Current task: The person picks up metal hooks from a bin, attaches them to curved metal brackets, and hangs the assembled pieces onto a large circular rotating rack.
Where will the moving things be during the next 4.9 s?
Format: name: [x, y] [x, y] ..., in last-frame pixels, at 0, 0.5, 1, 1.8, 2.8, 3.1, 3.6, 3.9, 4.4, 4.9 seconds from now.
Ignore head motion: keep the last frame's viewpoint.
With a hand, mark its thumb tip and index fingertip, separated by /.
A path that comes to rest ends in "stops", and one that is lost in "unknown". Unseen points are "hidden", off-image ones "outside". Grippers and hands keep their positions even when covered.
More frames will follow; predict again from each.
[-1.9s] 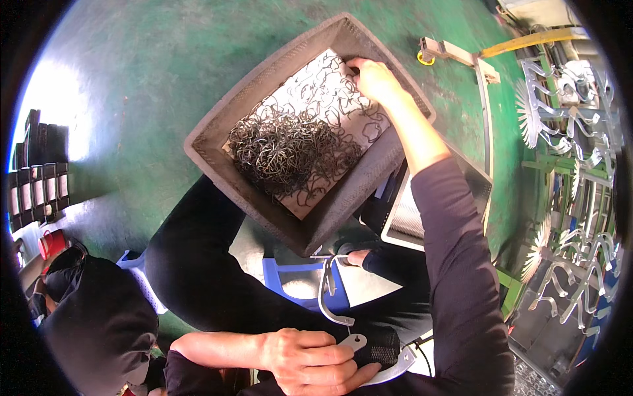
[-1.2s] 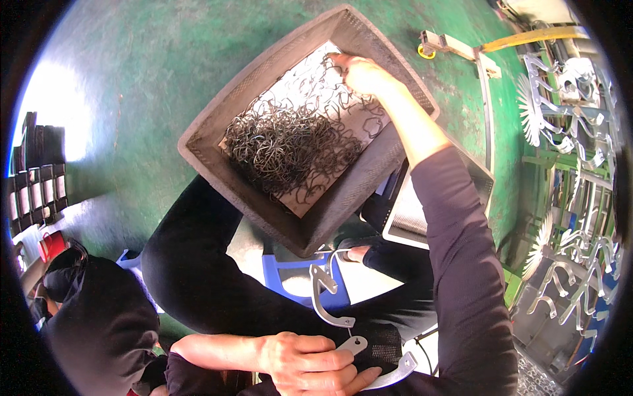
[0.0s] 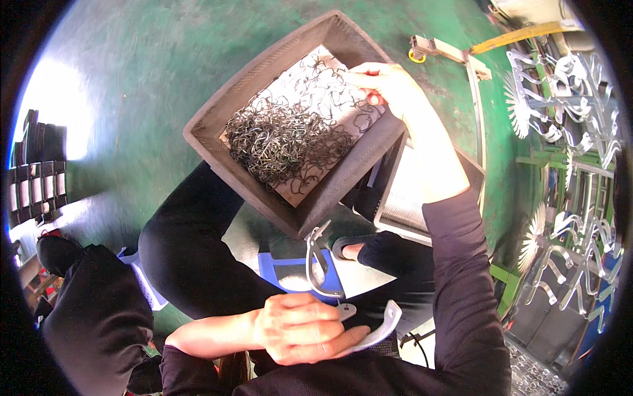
linked chain of curved metal brackets: [338, 302] [338, 300] [340, 304] [380, 347] hidden hidden hidden hidden hidden hidden
bent wire hook: hidden hidden [351, 88] [483, 253] hidden hidden hidden hidden hidden hidden
left hand: [350, 332]/[357, 332] [344, 344]/[358, 342] [344, 356]/[363, 356] [372, 354]/[380, 356] unknown
right hand: [350, 79]/[347, 79] [362, 96]/[355, 92] [354, 94]/[358, 88] [497, 269]/[502, 232] unknown

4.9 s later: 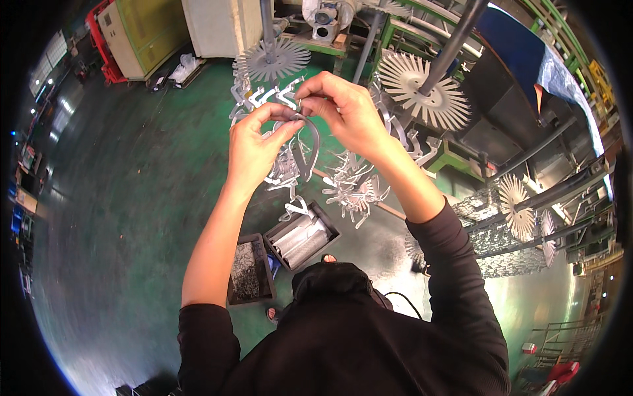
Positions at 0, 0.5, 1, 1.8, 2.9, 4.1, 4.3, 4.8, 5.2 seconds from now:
linked chain of curved metal brackets: [305, 158] [325, 153] [327, 136] [315, 122] [424, 269] [450, 179] [452, 171] [444, 164] [439, 159]
bent wire hook: [300, 104] [307, 97] [316, 81] [456, 95] [482, 261] [498, 149] [494, 142] [479, 130] [473, 127]
left hand: [298, 125]/[293, 117] [310, 117]/[304, 109] [319, 101]/[313, 95] [316, 86]/[311, 79] [452, 262]/[464, 253] [344, 180]/[351, 175] [338, 180]/[345, 177] [338, 183]/[344, 180] unknown
right hand: [308, 101]/[304, 94] [313, 93]/[313, 85] [323, 75]/[321, 68] [462, 98]/[459, 90] [486, 264]/[480, 257] [499, 151]/[490, 150] [494, 144]/[487, 142] [480, 132]/[472, 132] [474, 129]/[467, 129]

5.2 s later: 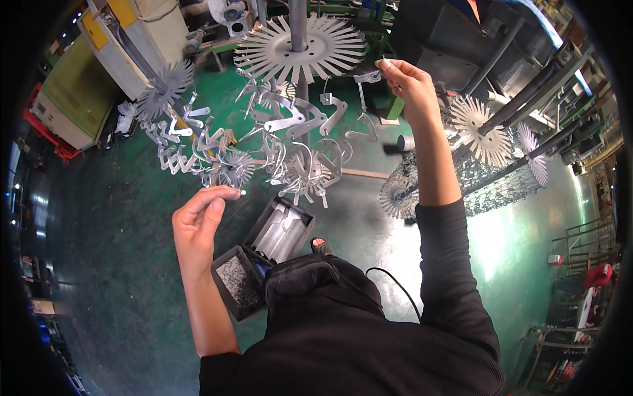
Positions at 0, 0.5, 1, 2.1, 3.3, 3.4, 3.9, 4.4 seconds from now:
linked chain of curved metal brackets: [364, 111] [353, 112] [338, 113] [345, 114] [335, 117] [335, 117] hidden hidden
bent wire hook: [382, 60] [369, 56] [364, 59] [368, 70] hidden hidden hidden hidden
right hand: [382, 62]/[375, 65] [368, 58]/[365, 62] [365, 61]/[364, 64] [369, 74]/[367, 71] [374, 80]/[380, 72] [383, 79]/[392, 72] outside outside

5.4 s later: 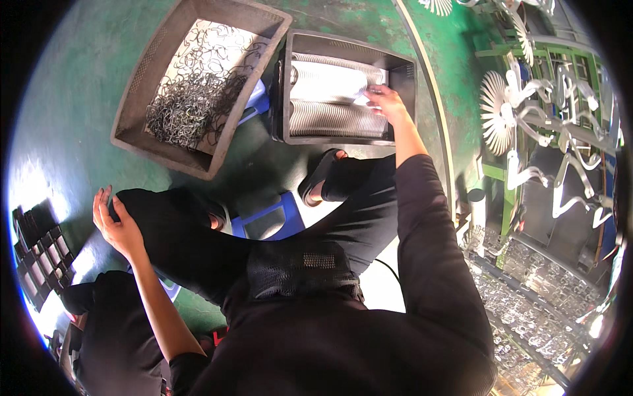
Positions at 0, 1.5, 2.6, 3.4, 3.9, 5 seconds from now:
stack of curved metal brackets: [362, 97] [352, 91] [211, 175] [105, 180] [108, 179] [109, 183]
right hand: [364, 91]/[367, 88] [352, 83]/[356, 81] [223, 200]/[227, 176] [243, 59]/[234, 64] [250, 53]/[241, 59] [233, 48]/[238, 40]

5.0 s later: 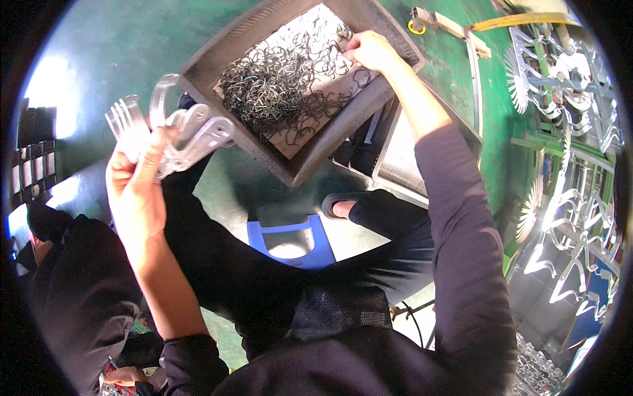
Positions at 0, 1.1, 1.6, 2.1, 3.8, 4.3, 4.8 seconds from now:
stack of curved metal brackets: [163, 134] [278, 231] [288, 231] [311, 239] [314, 232] [310, 227] [303, 240]
bent wire hook: [345, 48] [399, 256] [351, 258] [347, 245] hidden hidden hidden
curved metal bracket: hidden [381, 252] [332, 257] [346, 264] [310, 202] [307, 203] hidden
bent wire hook: hidden hidden hidden hidden [337, 80] [347, 78] [368, 223]
left hand: [155, 145]/[157, 130] [286, 232]/[291, 211] [299, 243]/[297, 223] [320, 261]/[323, 248] [303, 256]/[310, 241] [307, 252]/[313, 239] [308, 260]/[313, 250]
right hand: [344, 57]/[349, 52] [407, 258]/[425, 256] [354, 261]/[372, 263] [353, 240]/[369, 242] [347, 89]/[343, 82] [350, 78]/[350, 73] [377, 218]/[379, 188]

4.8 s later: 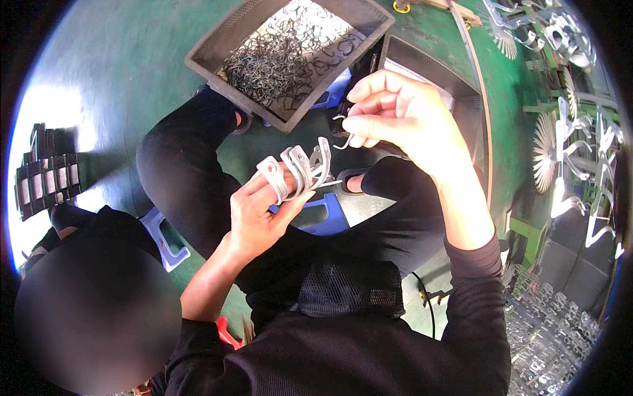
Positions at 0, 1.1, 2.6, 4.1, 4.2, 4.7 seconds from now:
stack of curved metal brackets: [295, 173] [264, 148] [314, 178] [303, 156] [303, 152] [320, 166]
curved metal bracket: hidden [316, 178] [312, 130] hidden hidden hidden
bent wire hook: [344, 134] [343, 184] hidden hidden hidden hidden
bent wire hook: hidden hidden [328, 38] [343, 41] [348, 70] [333, 120]
left hand: [303, 197]/[304, 182] [284, 175]/[281, 157] [300, 205]/[313, 174] [306, 184]/[309, 168] [307, 180]/[309, 164] [312, 190]/[319, 175]
right hand: [349, 123]/[349, 102] [349, 187]/[368, 184] [338, 44]/[330, 42] [356, 44]/[346, 25] [362, 70]/[352, 49] [346, 135]/[350, 107]

